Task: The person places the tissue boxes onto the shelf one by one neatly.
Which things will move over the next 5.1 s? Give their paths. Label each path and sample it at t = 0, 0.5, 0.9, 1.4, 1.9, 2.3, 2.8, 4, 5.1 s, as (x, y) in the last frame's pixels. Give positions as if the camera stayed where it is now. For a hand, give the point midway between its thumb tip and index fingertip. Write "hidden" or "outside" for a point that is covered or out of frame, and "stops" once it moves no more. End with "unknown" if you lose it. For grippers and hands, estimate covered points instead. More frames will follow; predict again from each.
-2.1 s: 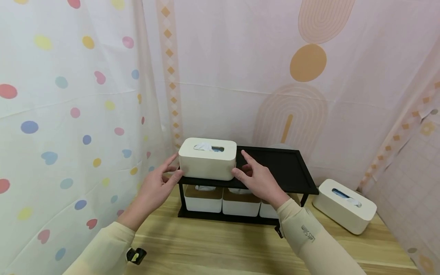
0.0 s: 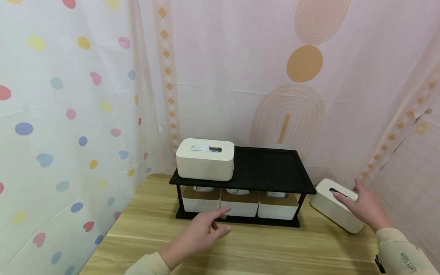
cream tissue box with blue tissue pack: (340, 205) (339, 204) (338, 203) (339, 206) (348, 232) (335, 246) (280, 238) (254, 235) (254, 236)
left hand: (222, 216) (226, 234) (227, 241) (226, 243) (222, 242) (228, 248) (224, 240) (215, 232) (215, 230)
right hand: (332, 184) (336, 196) (340, 199) (342, 204) (357, 234) (339, 238) (296, 230) (272, 232) (273, 231)

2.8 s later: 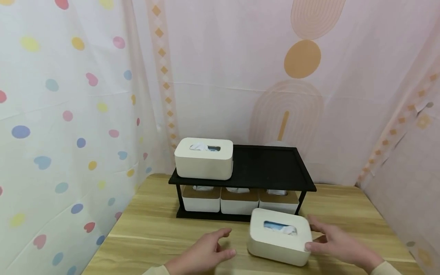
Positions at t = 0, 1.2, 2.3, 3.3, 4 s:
cream tissue box with blue tissue pack: (279, 236) (254, 234) stops
left hand: (224, 239) (215, 231) (215, 229) (217, 223) (217, 223)
right hand: (297, 228) (273, 230) stops

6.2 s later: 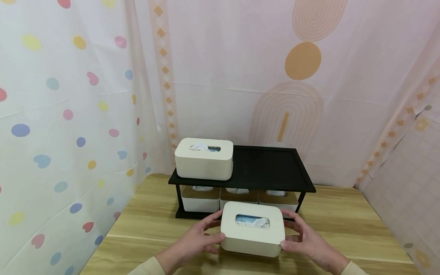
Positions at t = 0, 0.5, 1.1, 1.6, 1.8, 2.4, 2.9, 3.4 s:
cream tissue box with blue tissue pack: (252, 228) (253, 227) (253, 227) (253, 227) (254, 226) (255, 219) (257, 212) hidden
left hand: (214, 220) (214, 220) (216, 219) (216, 219) (215, 218) (215, 212) (215, 206) unknown
right hand: (270, 221) (271, 220) (271, 219) (271, 219) (271, 219) (273, 214) (275, 211) unknown

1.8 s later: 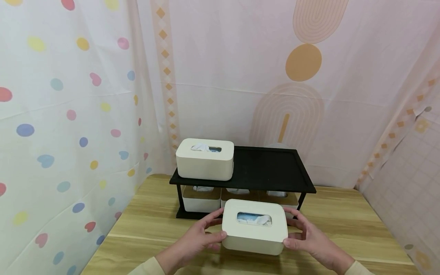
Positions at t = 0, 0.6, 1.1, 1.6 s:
cream tissue box with blue tissue pack: (254, 226) (256, 219) (257, 212) hidden
left hand: (216, 218) (216, 212) (216, 206) unknown
right hand: (272, 219) (274, 214) (276, 211) unknown

